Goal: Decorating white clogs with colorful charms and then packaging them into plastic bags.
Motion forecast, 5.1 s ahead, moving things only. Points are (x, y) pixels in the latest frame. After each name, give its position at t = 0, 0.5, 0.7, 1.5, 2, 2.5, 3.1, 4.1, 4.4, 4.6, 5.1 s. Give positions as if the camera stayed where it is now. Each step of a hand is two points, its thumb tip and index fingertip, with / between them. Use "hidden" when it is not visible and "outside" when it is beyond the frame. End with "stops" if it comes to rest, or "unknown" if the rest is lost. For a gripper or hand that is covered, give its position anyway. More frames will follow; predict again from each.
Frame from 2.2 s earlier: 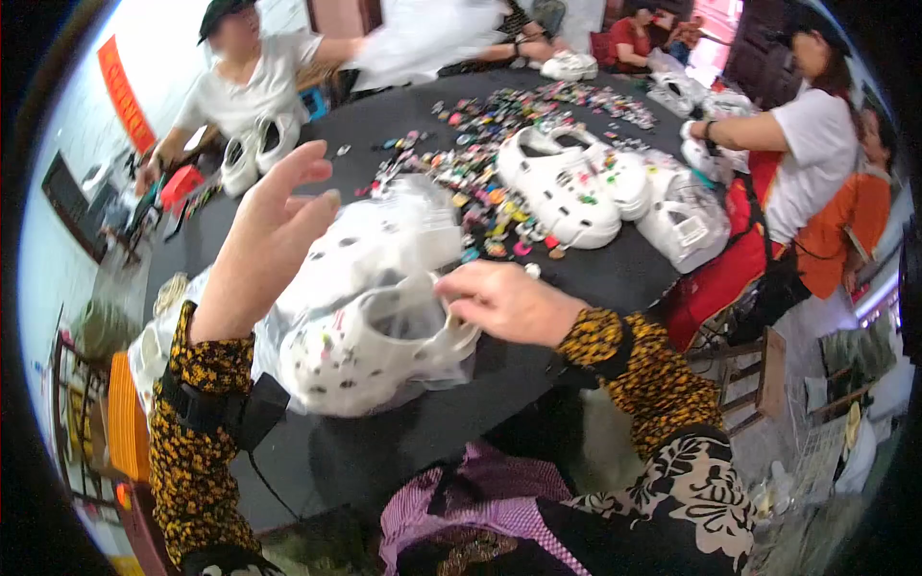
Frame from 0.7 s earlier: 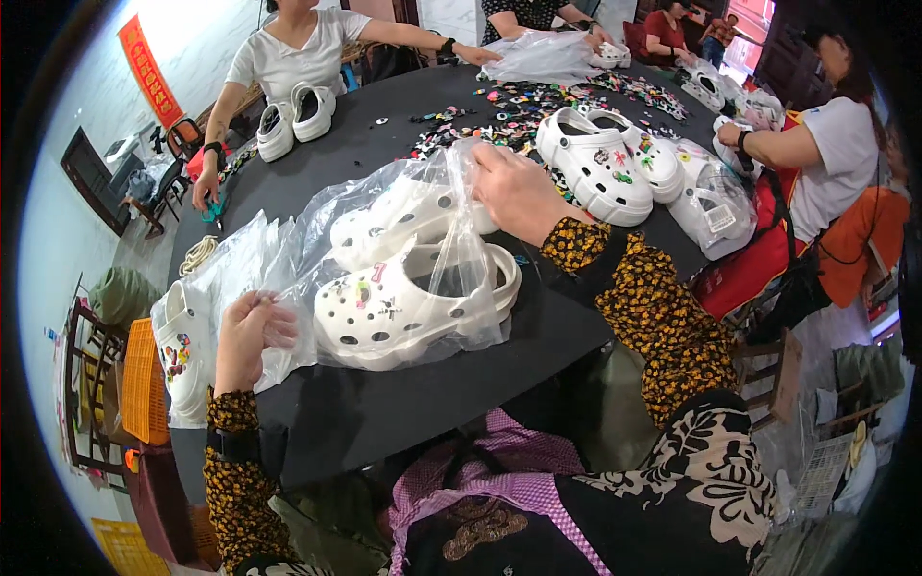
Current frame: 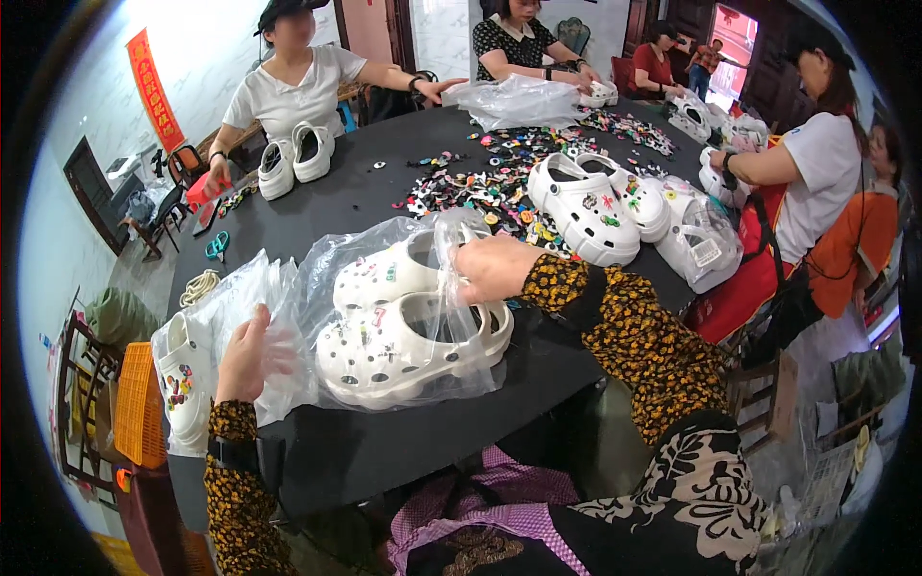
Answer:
white clog with pink letter charm: (408, 350) (418, 340) (438, 345) (487, 329) (478, 272) (436, 285) stops
white clog with green GOLF charm: (403, 271) (407, 267) (422, 272) (464, 241) (489, 199) (480, 221) stops
clear plastic bag: (386, 305) (396, 323) (396, 335) (348, 289) (259, 282) (239, 291) (245, 304) (203, 349) (222, 352) (250, 331) (250, 331)
white clog with clustered colorful charms: (184, 382) (184, 382) (184, 382) (184, 382) (184, 382) (184, 382) (184, 382) (90, 432) (109, 379) (170, 363) (177, 365)
left hand: (261, 307)/(277, 318) (318, 349)/(317, 351) (323, 356)/(326, 357) (235, 257)/(243, 261) (162, 240)/(151, 224) (141, 216)/(142, 191) (156, 331)/(156, 333) (68, 411)/(74, 417) (95, 358)/(88, 357) (164, 344)/(154, 338) (196, 323)/(188, 308)
right hand: (457, 293)/(464, 270) (479, 278)/(492, 271) (497, 282)/(505, 271) (540, 256)/(542, 242) (543, 232)/(549, 220) (354, 288)/(319, 209) (287, 257)/(268, 252) (198, 332)/(192, 321) (222, 378)/(214, 351) (235, 394)/(218, 361) (532, 212)/(528, 196)

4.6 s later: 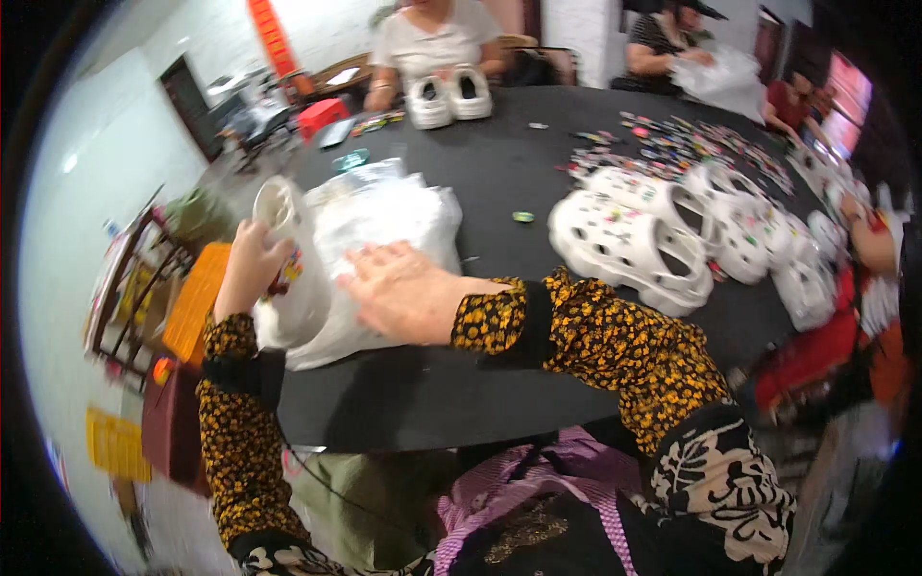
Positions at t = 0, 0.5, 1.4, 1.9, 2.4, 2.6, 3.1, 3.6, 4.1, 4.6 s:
white clog with pink letter charm: (628, 252) (628, 252) (638, 258) (584, 249) (485, 278) (496, 281) (527, 272) stops
white clog with green GOLF charm: (651, 206) (651, 206) (655, 214) (651, 219) (595, 296) (592, 310) (607, 309) (600, 302) stops
white clog with clustered colorful charms: (292, 262) (300, 266) (315, 273) stops
left hand: (285, 243)/(270, 235) (333, 228)/(326, 211) (637, 262)/(583, 225) (545, 244)/(537, 196) (438, 261)/(469, 223) (452, 269)/(489, 236) (563, 306)/(571, 275) (613, 351)/(589, 330) (611, 343)/(583, 331) (611, 343)/(586, 334)
right hand: (369, 310)/(358, 271) (698, 212)/(694, 197) (689, 206)/(686, 197) (689, 244)/(669, 211) (608, 357)/(600, 307) (599, 370)/(595, 321) (705, 198)/(693, 188) (641, 248)/(644, 238) (646, 227)/(640, 228) (644, 219)/(639, 216)

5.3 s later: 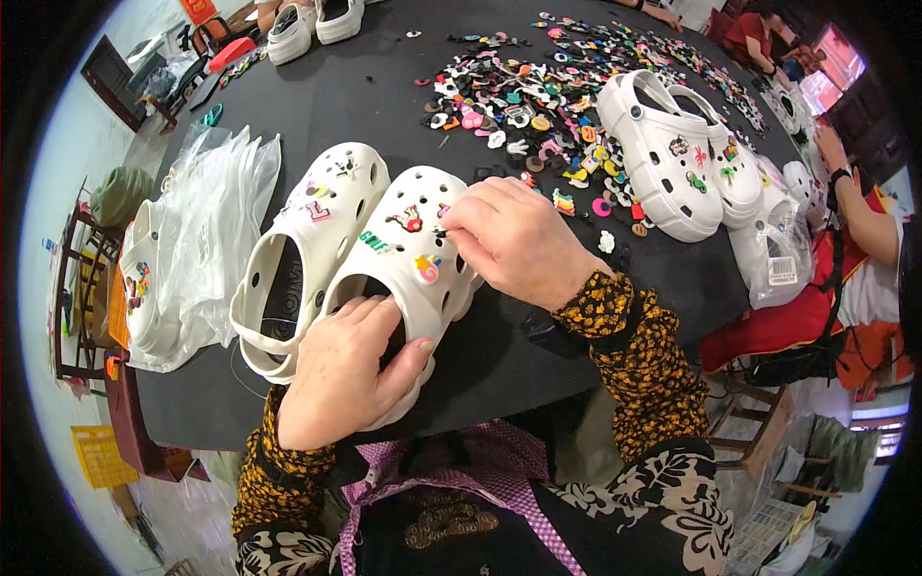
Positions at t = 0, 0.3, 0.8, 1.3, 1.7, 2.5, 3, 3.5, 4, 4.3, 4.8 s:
white clog with pink letter charm: (307, 252) (307, 252) (307, 252) (307, 252) (307, 252) (307, 252) (307, 252) (307, 252) (312, 240) (315, 248) (287, 192)
white clog with green GOLF charm: (406, 274) (402, 272) (401, 277) (400, 279) (393, 277) (393, 276) (405, 289) (388, 336) stops
soccer ball charm: (442, 230) (439, 239) (435, 240) (434, 244) (429, 245) (440, 276) (446, 295) stops
dark round charm: hidden hidden hidden hidden hidden hidden hidden hidden (543, 125) (468, 138) (380, 149)
left hand: (424, 347)/(399, 325) (424, 344)/(400, 326) (427, 338)/(402, 324) (429, 336)/(407, 326) (425, 334)/(404, 333) (425, 339)/(415, 329) (410, 340)/(393, 340) (321, 299)/(322, 288) (303, 229)/(320, 247) (319, 219)/(337, 248) (294, 239)/(311, 224)
right hand: (459, 235)/(456, 224) (460, 241)/(458, 232) (469, 233)/(461, 227) (469, 253)/(460, 237) (472, 275)/(457, 248) (462, 275)/(445, 256) (544, 134)/(526, 125) (543, 163)/(544, 159) (546, 164)/(546, 151) (476, 152)/(469, 129) (386, 170)/(385, 130)

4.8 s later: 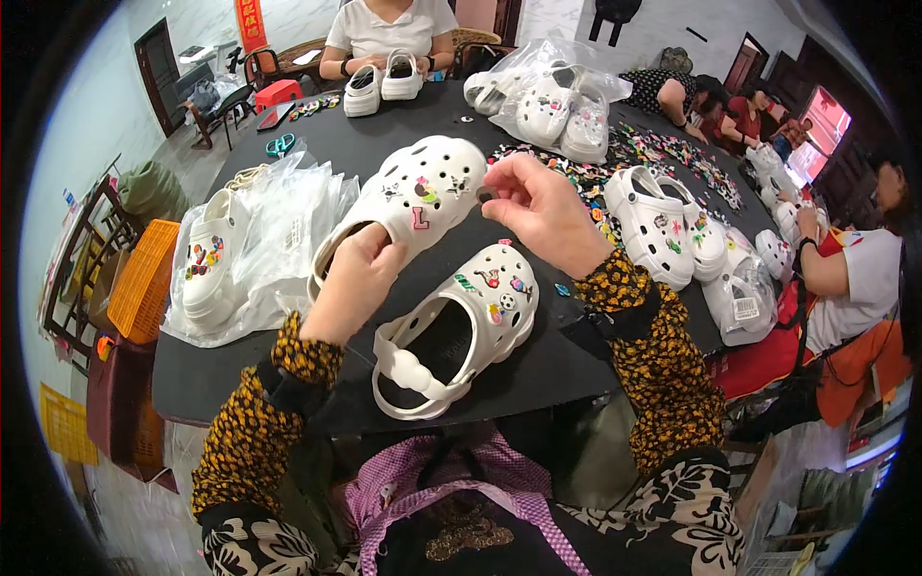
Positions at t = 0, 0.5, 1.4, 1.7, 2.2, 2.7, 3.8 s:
white clog with pink letter charm: (401, 212) (407, 244) (382, 258) (373, 266) (373, 268) (382, 254) (374, 262)
dark round charm: (486, 196) (481, 203) (431, 217) (427, 226) (425, 229) hidden hidden
left hand: (398, 247)/(406, 242) (407, 294)/(425, 265) (408, 270)/(423, 268) (424, 281)/(436, 271) (422, 280)/(434, 276) (425, 276)/(432, 275) (396, 289)/(402, 286)
right hand: (487, 209)/(490, 185) (488, 215)/(487, 196) (441, 216)/(434, 210) (443, 222)/(439, 216) (440, 227)/(437, 219) (437, 223)/(431, 221) (413, 251)/(412, 243)

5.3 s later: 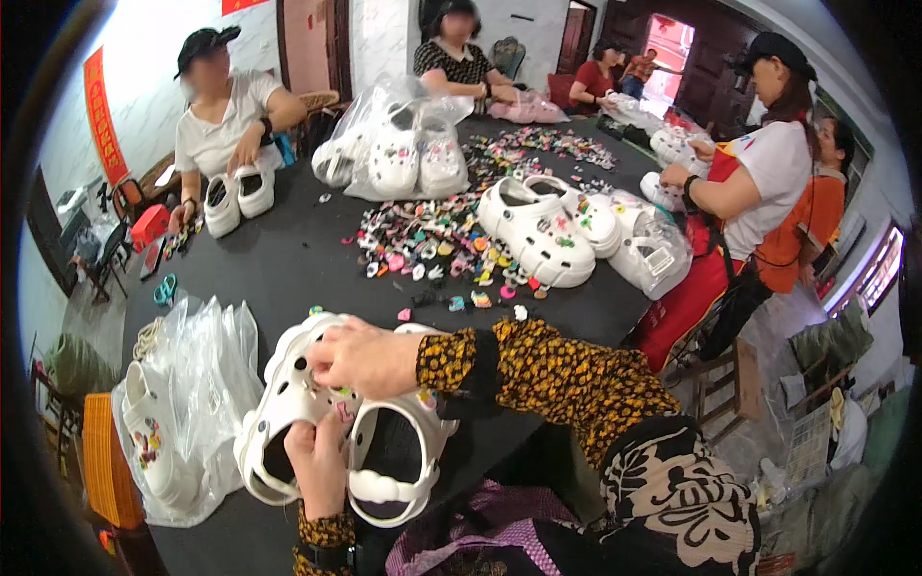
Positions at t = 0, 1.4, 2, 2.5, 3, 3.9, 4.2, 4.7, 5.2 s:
white clog with pink letter charm: (295, 403) (286, 410) (290, 412) (293, 398) (306, 387) (290, 394) (299, 406) (371, 290) (427, 247)
white clog with green GOLF charm: (399, 435) (399, 435) (399, 435) (399, 435) (399, 435) (363, 429) (385, 411) (471, 309) (504, 273)
dark round charm: hidden (322, 363) (324, 369) (310, 359) (296, 348) hidden hidden hidden hidden
left hand: (334, 414)/(342, 418) (341, 404)/(345, 390) (342, 411)/(349, 403) (335, 401)/(341, 397) (313, 408)/(314, 398) (271, 478)/(260, 453) (254, 497)/(242, 472) (298, 479)/(291, 458) (324, 488)/(313, 473)
right hand: (343, 386)/(328, 383) (367, 362)/(328, 367) (356, 382)/(348, 385) (363, 373)/(350, 381) (369, 398)/(361, 390) (312, 406)/(309, 397) (332, 387)/(333, 376) (417, 275)/(417, 269) (489, 225)/(479, 217)

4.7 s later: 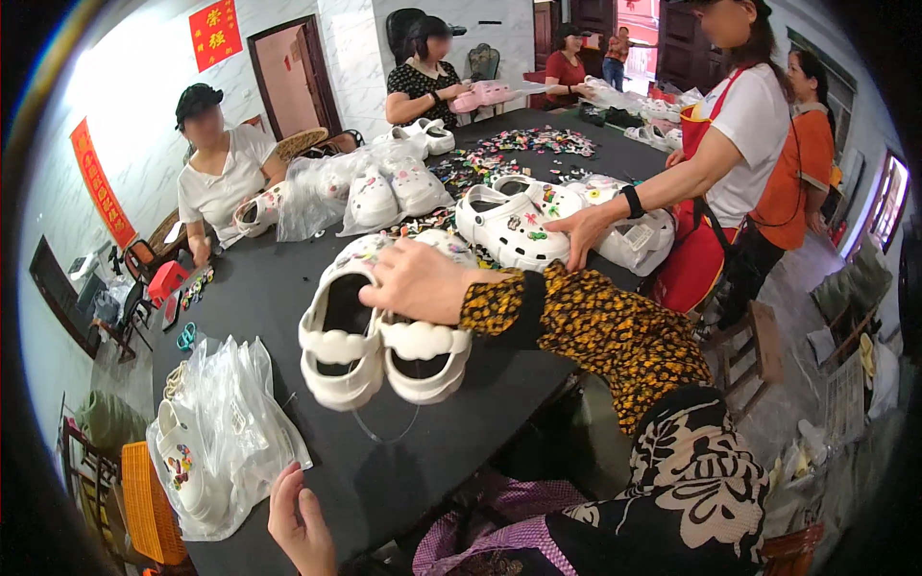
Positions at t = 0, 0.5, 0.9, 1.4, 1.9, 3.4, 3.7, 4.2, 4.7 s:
white clog with pink letter charm: (343, 317) (387, 277) (443, 211) (482, 188) hidden (470, 192) stops
white clog with green GOLF charm: (428, 320) (469, 280) (520, 215) (523, 191) (494, 225) stops
left hand: (302, 490)/(295, 472) (328, 498)/(318, 485) (290, 555)/(280, 546) outside outside (332, 484)/(331, 487) (331, 472)/(330, 473) (316, 485)/(314, 486) (295, 507)/(292, 508)
right hand: (386, 297)/(385, 292) (450, 239)/(438, 234) (502, 173)/(482, 169) (528, 141)/(509, 128) (445, 273)/(429, 266) (457, 493)/(421, 469) stops

